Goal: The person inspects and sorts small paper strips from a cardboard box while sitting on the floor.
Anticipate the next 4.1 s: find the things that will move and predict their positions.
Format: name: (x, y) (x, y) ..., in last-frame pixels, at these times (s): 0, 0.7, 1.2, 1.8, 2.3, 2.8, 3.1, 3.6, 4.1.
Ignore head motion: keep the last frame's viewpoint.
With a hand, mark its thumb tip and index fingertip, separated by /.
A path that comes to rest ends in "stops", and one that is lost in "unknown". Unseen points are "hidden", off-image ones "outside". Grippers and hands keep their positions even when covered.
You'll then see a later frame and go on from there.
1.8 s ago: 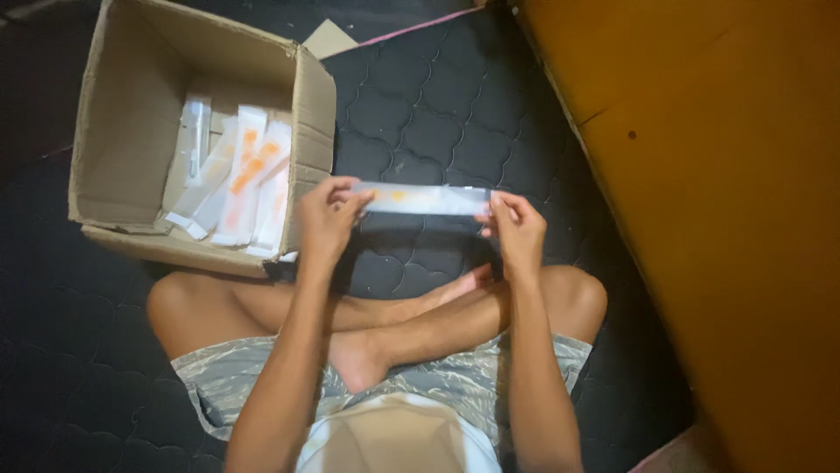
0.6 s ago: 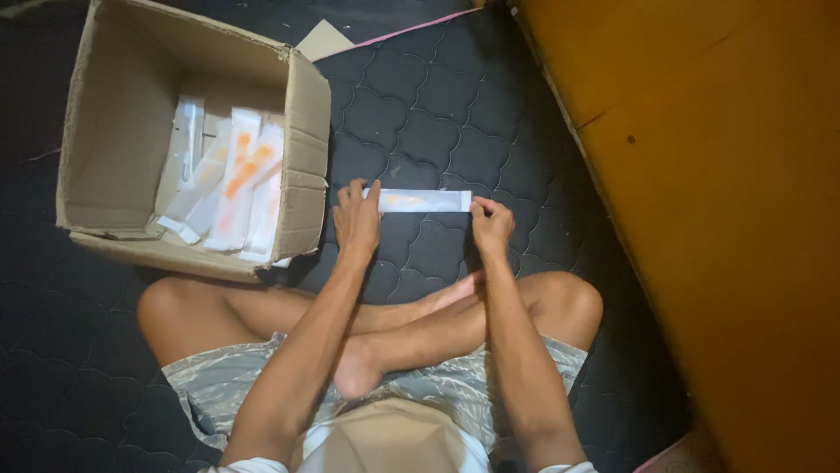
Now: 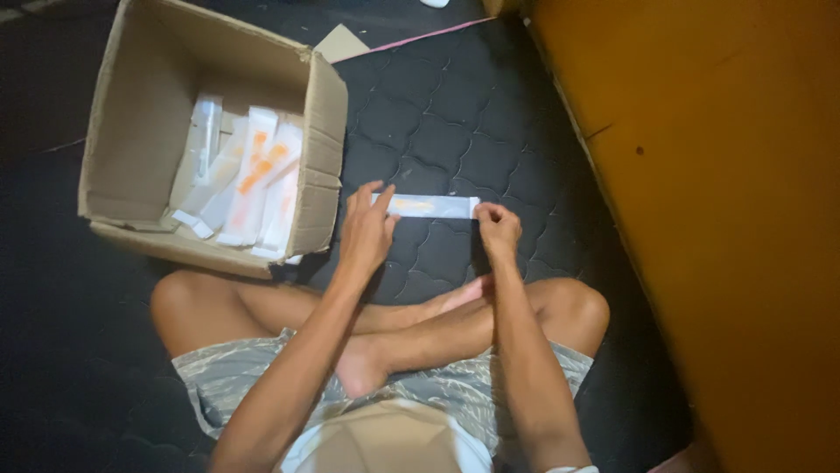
translucent strip with orange print: (424, 206) (420, 209) (420, 209) (420, 209) (419, 210) (417, 230) stops
translucent strip with orange print: hidden (316, 197) (312, 188) (330, 153) (371, 200) (376, 211) (380, 210) (396, 240) (398, 255)
open cardboard box: (215, 137) (252, 146) (244, 142) (216, 142) stops
left hand: (397, 218)/(391, 187) (313, 227)/(291, 208) (310, 213)/(300, 203) (345, 159)/(324, 147) (386, 199)/(371, 188) (388, 209)/(375, 197) (395, 214)/(383, 202) (399, 243)/(405, 233) (425, 243)/(422, 247)
right hand: (479, 207)/(481, 205) (338, 238)/(361, 184) (336, 231)/(356, 180) (365, 211)/(369, 186) (426, 228)/(423, 200) (425, 247)/(422, 222) (424, 219)/(426, 198) (447, 218)/(450, 206) (443, 224)/(433, 237)

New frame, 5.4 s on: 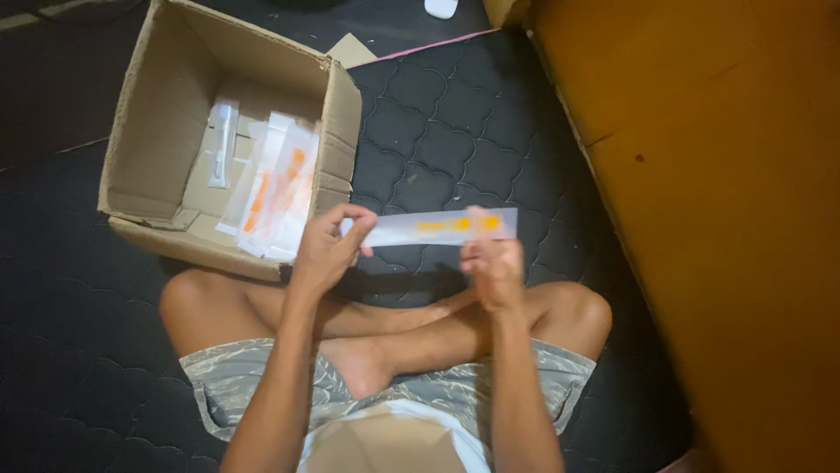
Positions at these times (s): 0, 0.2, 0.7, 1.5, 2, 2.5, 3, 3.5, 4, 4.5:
translucent strip with orange print: (429, 227) (452, 240) (415, 225) (418, 228) (435, 239) (396, 233) (402, 227) (380, 246) (430, 244) (426, 236)
left hand: (373, 223)/(374, 220) (399, 230)/(400, 225) (359, 222)/(348, 195) (355, 210)/(372, 218) (381, 222)/(397, 217) (333, 211)/(349, 210) (341, 209)/(353, 202) (384, 210)/(402, 230) (390, 268)/(395, 267) (371, 250)/(379, 246)
right hand: (473, 234)/(471, 221) (409, 239)/(403, 224) (486, 222)/(478, 215) (487, 232)/(479, 229) (400, 221)/(399, 219) (462, 234)/(451, 234) (476, 227)/(468, 220) (432, 249)/(428, 234) (490, 201)/(477, 199) (489, 208)/(484, 204)

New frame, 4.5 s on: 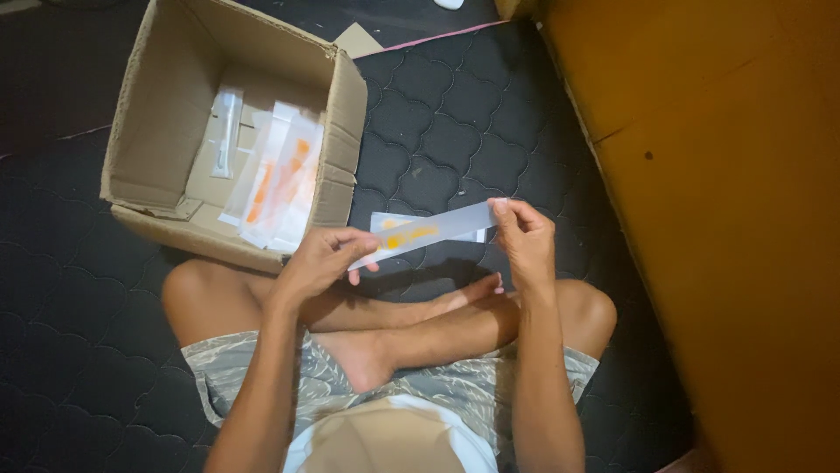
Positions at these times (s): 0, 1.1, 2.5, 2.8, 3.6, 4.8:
translucent strip with orange print: (430, 231) (428, 237) (429, 246) (415, 261) (455, 239) (421, 233)
left hand: (375, 245)/(383, 240) (428, 239)/(432, 243) (391, 264)/(396, 259) (402, 259)/(412, 245) (391, 235)/(396, 233) (363, 228)/(366, 229)
right hand: (495, 204)/(490, 200) (477, 229)/(467, 195) (454, 219)/(444, 211) (452, 225)/(441, 219) (418, 240)/(419, 238) (490, 232)/(490, 223)

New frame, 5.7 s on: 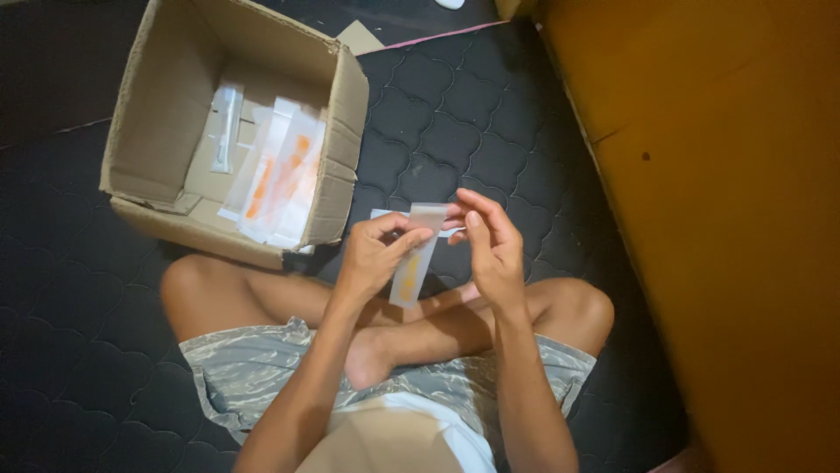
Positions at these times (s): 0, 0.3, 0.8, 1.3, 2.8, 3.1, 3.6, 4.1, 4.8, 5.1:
translucent strip with orange print: (416, 256) (415, 239) (452, 226) (462, 275) (426, 234) (449, 217) (433, 223) (428, 224) stops
open cardboard box: (235, 130) (235, 130) (235, 130) (235, 130) (235, 130) (235, 130) (235, 130) (235, 130) (235, 130) (268, 132)
left hand: (431, 232)/(424, 236) (432, 237)/(415, 233) (426, 265)/(431, 264) (402, 239)/(414, 223) (451, 231)/(462, 194) (433, 233)/(444, 200) (418, 243)/(425, 207) (402, 238)/(418, 208) (281, 137)/(293, 117) (319, 211)/(309, 191)
right hand: (471, 215)/(461, 192) (450, 221)/(440, 202) (489, 190)/(484, 193) (462, 202)/(447, 187) (465, 226)/(466, 217) (504, 212)/(503, 207) (486, 232)/(498, 207) (469, 244)/(467, 218) (323, 191)/(357, 149) (354, 221)/(373, 182)

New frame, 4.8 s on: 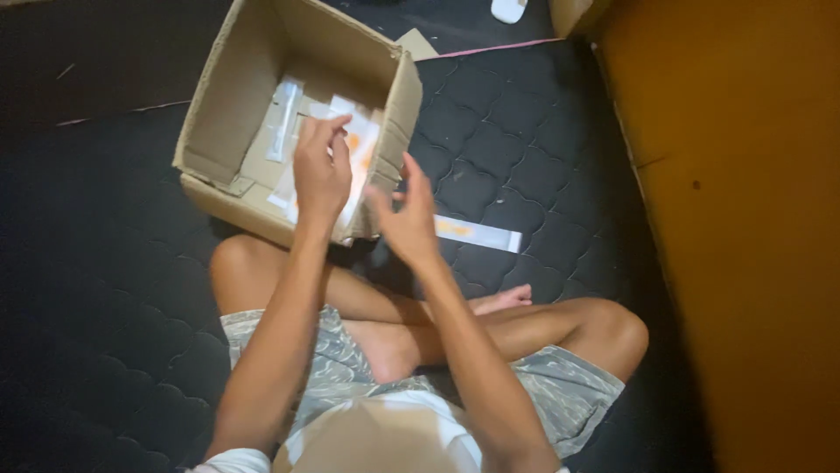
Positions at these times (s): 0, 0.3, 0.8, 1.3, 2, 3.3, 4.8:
translucent strip with orange print: (349, 155) (349, 155) (350, 172) (443, 198) (478, 235) (487, 250) (477, 238)
open cardboard box: (299, 121) (323, 130) (321, 127) (303, 124) stops
left hand: (338, 135)/(351, 118) (359, 209)/(352, 189) (358, 200)/(357, 196) (410, 229)/(415, 220) (440, 247)/(449, 220) (434, 255)/(438, 253) (420, 225)/(416, 219)
right hand: (370, 189)/(406, 153) (393, 222)/(414, 186) (386, 225)/(408, 182) (475, 204)/(458, 186) (521, 233)/(528, 240) (546, 236)/(544, 224) (525, 238)/(515, 226)

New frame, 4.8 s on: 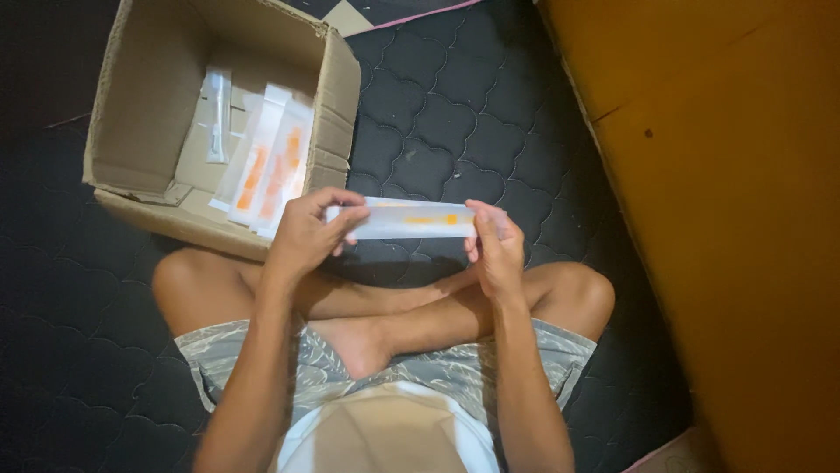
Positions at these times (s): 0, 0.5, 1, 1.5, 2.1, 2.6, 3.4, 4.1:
translucent strip with orange print: (411, 221) (387, 220) (419, 213) (416, 236) (389, 228) (394, 219) (423, 231) (436, 231)
left hand: (367, 212)/(363, 206) (430, 212)/(440, 206) (350, 194)/(367, 196) (362, 203)/(381, 201) (326, 190)/(343, 187) (407, 175)/(416, 176) (365, 226)/(370, 227) (368, 219)/(378, 220)
right hand: (480, 211)/(470, 200) (456, 219)/(445, 208) (501, 211)/(474, 200) (419, 212)/(414, 199) (458, 252)/(453, 259) (421, 260)/(417, 252) (506, 213)/(499, 208) (431, 216)/(416, 208)

